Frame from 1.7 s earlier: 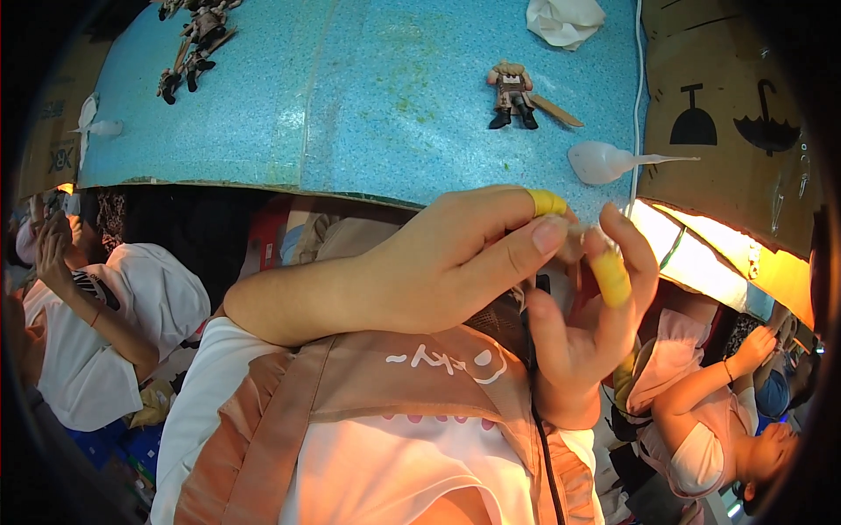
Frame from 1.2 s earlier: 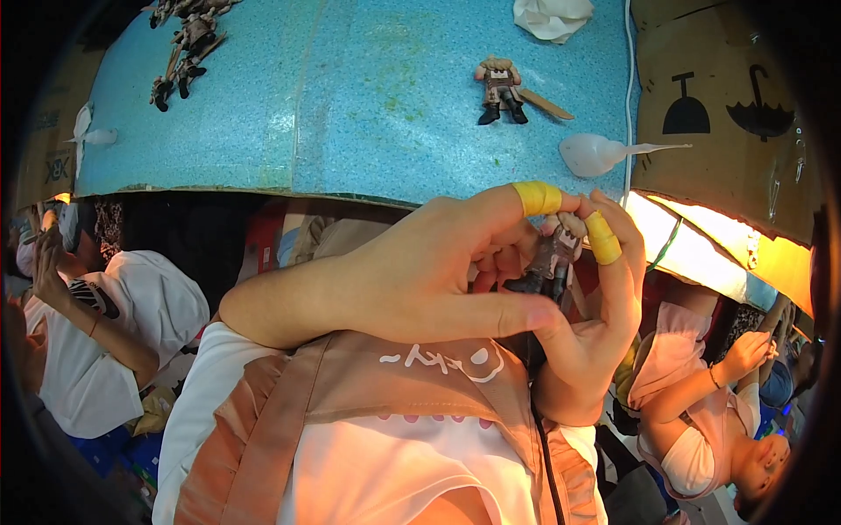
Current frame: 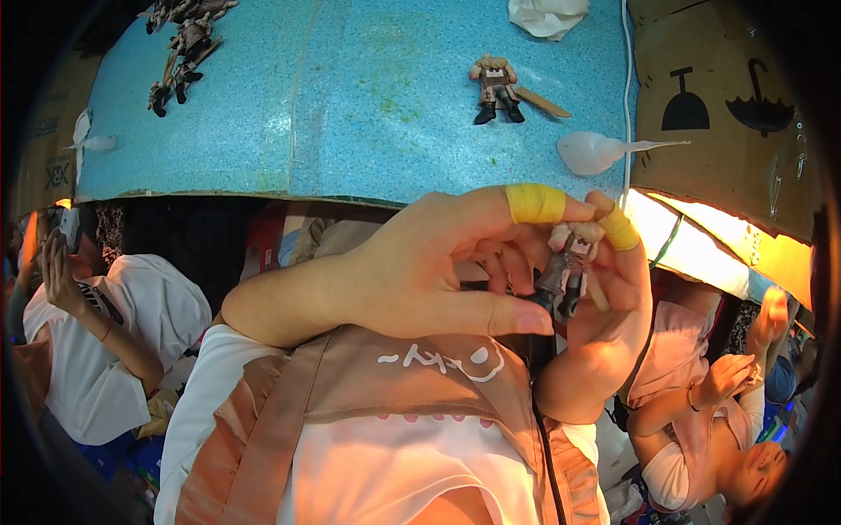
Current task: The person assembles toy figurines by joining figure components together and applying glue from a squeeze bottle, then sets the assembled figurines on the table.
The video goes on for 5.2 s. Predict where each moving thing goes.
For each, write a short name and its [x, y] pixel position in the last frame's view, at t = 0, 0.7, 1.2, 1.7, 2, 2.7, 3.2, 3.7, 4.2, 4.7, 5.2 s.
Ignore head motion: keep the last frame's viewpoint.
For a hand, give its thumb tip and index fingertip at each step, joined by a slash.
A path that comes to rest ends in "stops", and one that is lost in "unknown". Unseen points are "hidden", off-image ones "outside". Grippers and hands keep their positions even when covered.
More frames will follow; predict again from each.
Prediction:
white glue squeeze bottle: [590, 154] [590, 154] [588, 151] [595, 175] [629, 234] [621, 203] [619, 218] [648, 336] [597, 389] [588, 389] [603, 393]
brown toy figurine with sword: [566, 266] [501, 242] outside hidden hidden hidden hidden hidden hidden hidden hidden
brown toy figurine with sword: [495, 87] [495, 87] [495, 87] [505, 104] [495, 144] hidden hidden hidden hidden hidden hidden
brown toy figurine with sword: hidden hidden hidden outside outside outside outside [461, 171] [461, 195] stops
left hand: [523, 331]/[566, 211] [497, 262]/[538, 158] unknown
right hand: [563, 333]/[591, 209] [520, 305]/[594, 224] [523, 186]/[561, 135] [575, 185]/[591, 160] [629, 248]/[640, 191] [628, 219]/[634, 176] [633, 230]/[637, 185] [663, 381]/[684, 308] [603, 419]/[633, 408] [597, 426]/[629, 412] [610, 430]/[636, 413]

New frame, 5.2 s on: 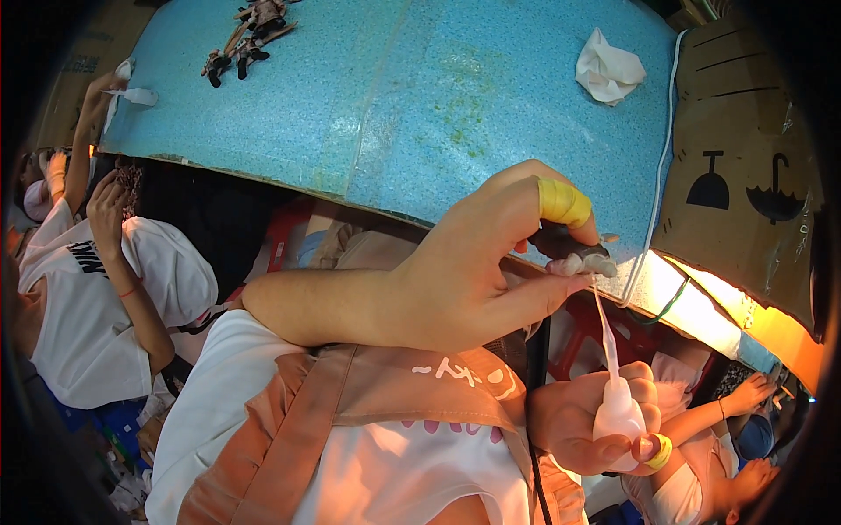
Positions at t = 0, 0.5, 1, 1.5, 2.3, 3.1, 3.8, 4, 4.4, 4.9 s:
white glue squeeze bottle: [619, 417] [626, 414] [618, 408] [652, 376] [625, 205] stops
brown toy figurine with sword: [572, 252] [574, 252] [576, 256] [579, 244] [570, 222] [607, 297] [596, 297] [598, 299] [598, 300] [590, 305]
small beige figurine collar piece: hidden hidden hidden hidden hidden [645, 324] [624, 301] [616, 305] [601, 308] [580, 316]
left hand: [564, 281]/[584, 240] [554, 277]/[576, 234] [551, 275]/[577, 229] [557, 275]/[574, 216] [517, 234]/[530, 176] [568, 311]/[593, 266] [564, 315]/[593, 272] [563, 317]/[593, 273] [559, 311]/[588, 275] [558, 322]/[591, 285]
right hand: [619, 451]/[641, 438] [629, 445]/[643, 433] [613, 435]/[638, 426] [660, 392]/[682, 345] [708, 220]/[710, 212] [658, 342]/[656, 315] [606, 317]/[633, 306] [597, 321]/[623, 303] [574, 318]/[613, 319] [565, 322]/[583, 329]

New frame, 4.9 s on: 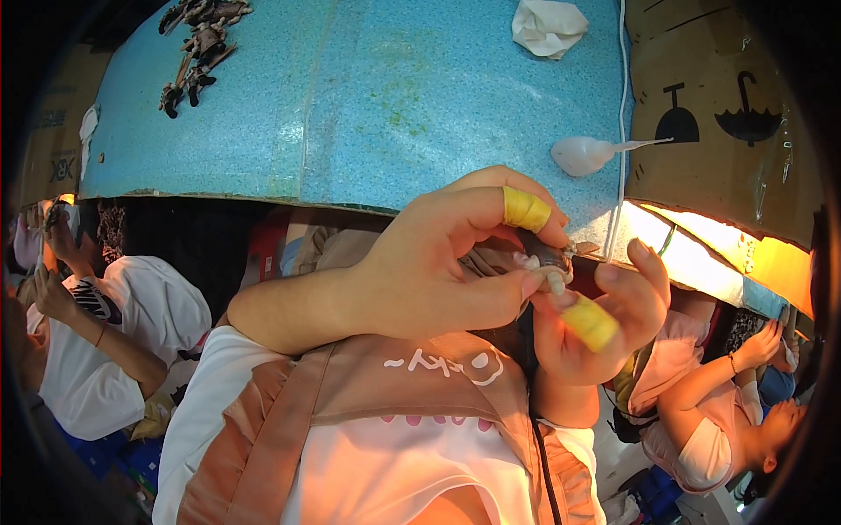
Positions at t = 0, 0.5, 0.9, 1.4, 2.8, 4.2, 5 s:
brown toy figurine with sword: [545, 259] [536, 267] [534, 256] [549, 259] [548, 270] [409, 60] hidden
bunch of brown toy figurines: [209, 33] [209, 33] [209, 33] [209, 33] [209, 33] [209, 33] outside
small beige figurine collar piece: [551, 278] [542, 286] [540, 277] [559, 229] [555, 276] hidden hidden
left hand: [526, 288]/[557, 243] [506, 287]/[554, 244] [507, 278]/[552, 233] [539, 319]/[562, 206] [532, 308]/[564, 182] [458, 14]/[430, 24] [363, 3]/outside
right hand: [537, 288]/[555, 291] [543, 286]/[565, 268] [546, 280]/[564, 259] [509, 298]/[575, 223] [535, 268]/[566, 242] [616, 236]/[655, 202] [575, 181]/[617, 147]

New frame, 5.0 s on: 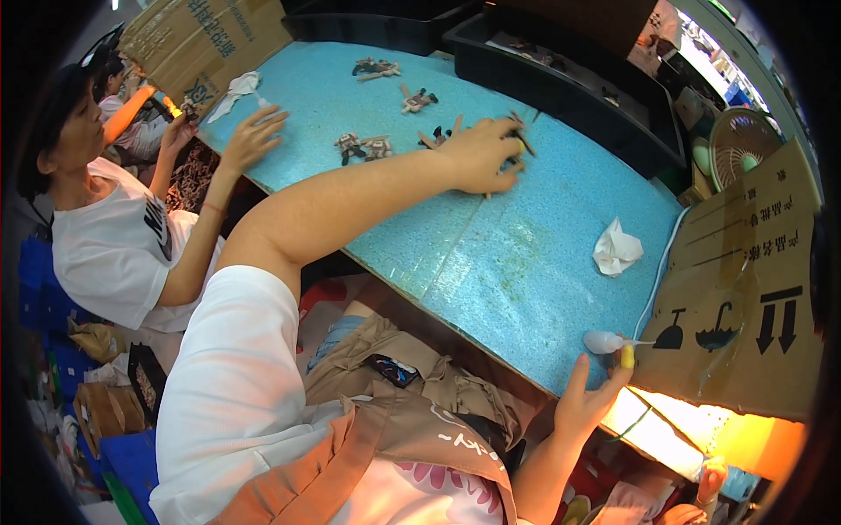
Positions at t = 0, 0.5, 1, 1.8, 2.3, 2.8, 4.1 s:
white glue squeeze bottle: [603, 343] [605, 350] [602, 403] [615, 429] [579, 465] [574, 466] [582, 471]
brown toy figurine with sword: hidden [482, 206] [546, 366] [546, 364] [554, 367] [551, 370] [550, 360]
bunch of brown toy figurines: [484, 142] [516, 181] stops
left hand: [508, 176]/[510, 147] [483, 227]/[497, 191] [567, 324]/[569, 360] [555, 387]/[572, 355] [555, 389]/[577, 365] [553, 390]/[575, 367] [550, 381]/[572, 357]
right hand: [588, 360]/[624, 343] [595, 361]/[611, 350] [615, 422]/[597, 378] [629, 450]/[634, 406] [580, 491]/[597, 477] [572, 488]/[591, 475] [576, 483]/[598, 484]

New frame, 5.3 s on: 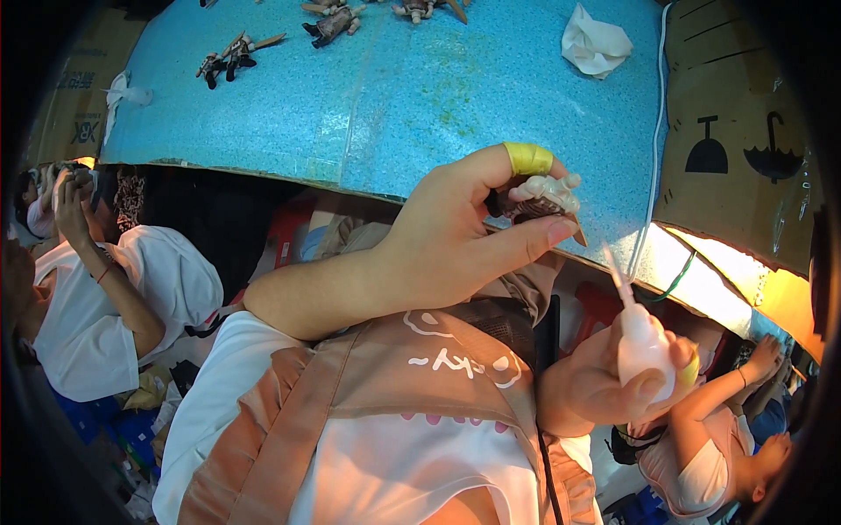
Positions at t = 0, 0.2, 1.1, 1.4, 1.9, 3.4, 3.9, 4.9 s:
white glue squeeze bottle: [644, 354] [648, 236] [606, 158] stops
brown toy figurine with sword: [539, 201] [508, 176] [539, 213] [568, 243] [568, 265] [571, 271] [556, 281] [567, 278]
small beige figurine collar piece: hidden hidden hidden [686, 284] [613, 284] [586, 283] [566, 291] [570, 291]
left hand: [551, 240]/[563, 179] [532, 212]/[522, 143] [530, 245]/[548, 173] [562, 271]/[584, 209] [551, 296]/[571, 247] [555, 306]/[588, 255] [537, 293]/[577, 257] [538, 293]/[579, 259]
right hand: [661, 373]/[674, 330] [631, 240]/[647, 209] [701, 179]/[706, 182] [691, 293]/[704, 271] [599, 299]/[627, 282] [576, 291]/[593, 300] [579, 296]/[595, 297] [571, 303]/[594, 278]

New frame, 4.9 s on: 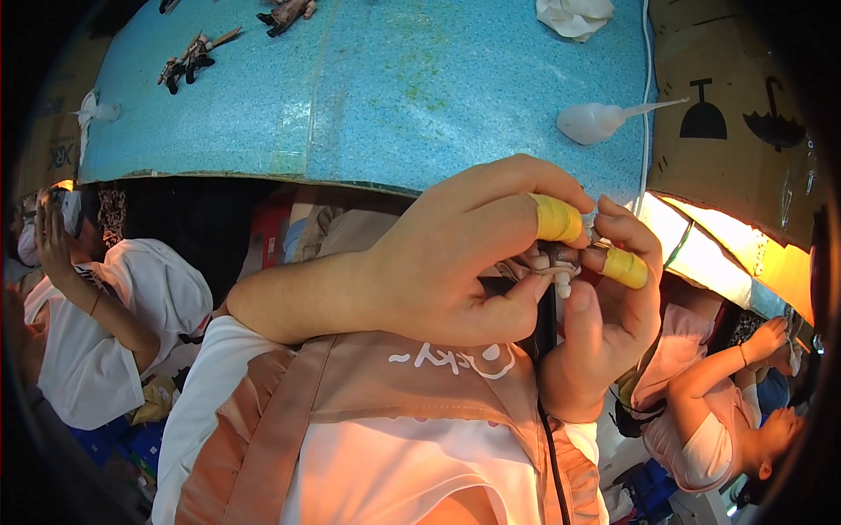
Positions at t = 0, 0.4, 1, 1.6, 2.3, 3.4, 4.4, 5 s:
brown toy figurine with sword: [557, 257] [554, 265] [549, 247] [566, 226] [578, 244] [558, 251] [559, 249] [566, 247]
small beige figurine collar piece: [561, 272] [553, 273] [587, 241] [589, 212] [589, 219] [566, 224] [568, 223] [585, 256]
left hand: [525, 276]/[569, 236] [528, 276]/[575, 245] [546, 276]/[583, 195] [570, 269]/[582, 188] [569, 323]/[582, 203] [564, 323]/[572, 223] [564, 315]/[567, 217] [533, 299]/[583, 207]
right hand: [563, 285]/[588, 255] [559, 276]/[583, 253] [577, 263]/[600, 239] [527, 317]/[606, 213] [562, 322]/[604, 209] [551, 323]/[583, 221] [552, 321]/[584, 216] [566, 265]/[596, 233]

